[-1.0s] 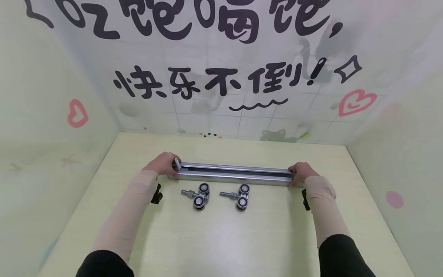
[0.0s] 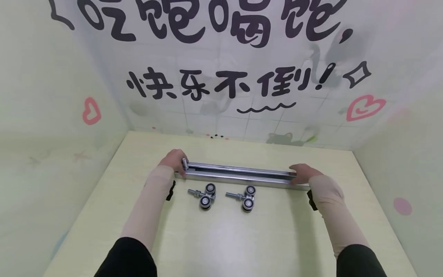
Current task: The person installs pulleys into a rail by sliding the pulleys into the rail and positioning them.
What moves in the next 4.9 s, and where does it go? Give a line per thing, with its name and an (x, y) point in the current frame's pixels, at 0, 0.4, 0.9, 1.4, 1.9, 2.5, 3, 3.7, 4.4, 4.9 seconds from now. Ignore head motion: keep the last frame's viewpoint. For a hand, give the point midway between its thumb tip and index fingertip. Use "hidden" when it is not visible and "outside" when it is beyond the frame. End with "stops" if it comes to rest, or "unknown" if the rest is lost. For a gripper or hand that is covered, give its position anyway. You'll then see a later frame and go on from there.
metal four-wheel pulley with bolt: (246, 198) (246, 198) (246, 198) (245, 202) (246, 202) (250, 203) (252, 204) (260, 202) stops

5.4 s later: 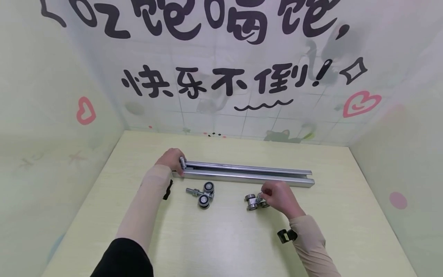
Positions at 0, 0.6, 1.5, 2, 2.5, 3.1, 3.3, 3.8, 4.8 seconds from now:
metal four-wheel pulley with bolt: (255, 201) (256, 201) (255, 201) (258, 200) (272, 196) (290, 195) (297, 195) (308, 195) (322, 192)
right hand: (255, 195) (255, 195) (254, 195) (257, 193) (272, 190) (291, 189) (297, 189) (310, 187) (325, 185)

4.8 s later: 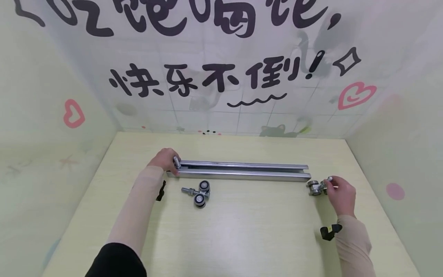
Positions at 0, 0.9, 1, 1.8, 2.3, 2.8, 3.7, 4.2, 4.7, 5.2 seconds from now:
metal four-wheel pulley with bolt: (318, 187) (317, 176) (317, 175) (314, 173) (311, 173) (310, 172) (305, 172) (299, 171) (296, 171) (296, 169)
right hand: (321, 180) (319, 169) (318, 168) (312, 165) (308, 166) (307, 165) (299, 165) (293, 164) (290, 164) (289, 166)

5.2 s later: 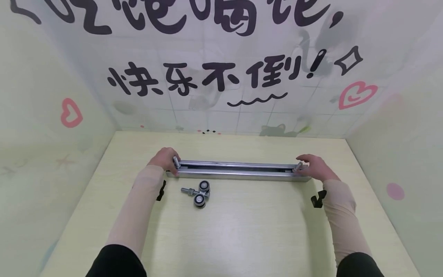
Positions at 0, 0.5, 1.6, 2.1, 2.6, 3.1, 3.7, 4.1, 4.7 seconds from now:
metal four-wheel pulley with bolt: (296, 169) (296, 169) (296, 169) (296, 169) (296, 169) (295, 170) (293, 171) (292, 171) (285, 169)
left hand: (173, 168) (174, 168) (200, 146) (261, 148) (292, 156) (297, 165) (296, 165) (291, 164) (281, 164)

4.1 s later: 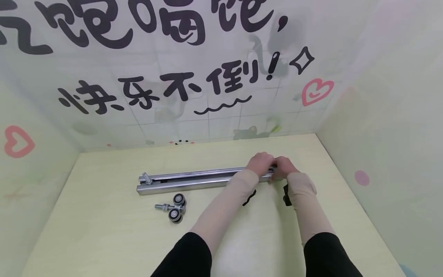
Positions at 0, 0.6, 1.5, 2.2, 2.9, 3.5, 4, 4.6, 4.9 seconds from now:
metal four-wheel pulley with bolt: (265, 172) (258, 170) (244, 171) (233, 172) (225, 173) (218, 174) stops
left hand: (263, 165) (252, 167) (239, 168) (226, 170) (218, 170) (211, 171) (210, 171) (195, 155) (160, 154)

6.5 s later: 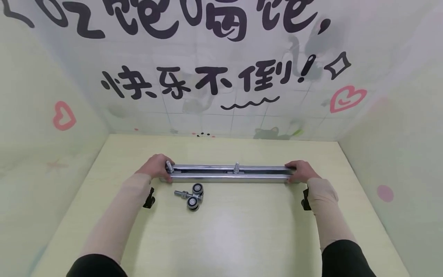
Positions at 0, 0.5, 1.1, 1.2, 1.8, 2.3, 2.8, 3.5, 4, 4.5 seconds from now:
metal four-wheel pulley with bolt: (192, 196) (192, 196) (192, 196) (192, 196) (192, 196) (192, 196) (195, 189) (196, 189) (191, 201) (201, 199)
right hand: (280, 173) (280, 173) (258, 161) (248, 161) (187, 185) (175, 195) (174, 196) (174, 195) (184, 195) (196, 194)

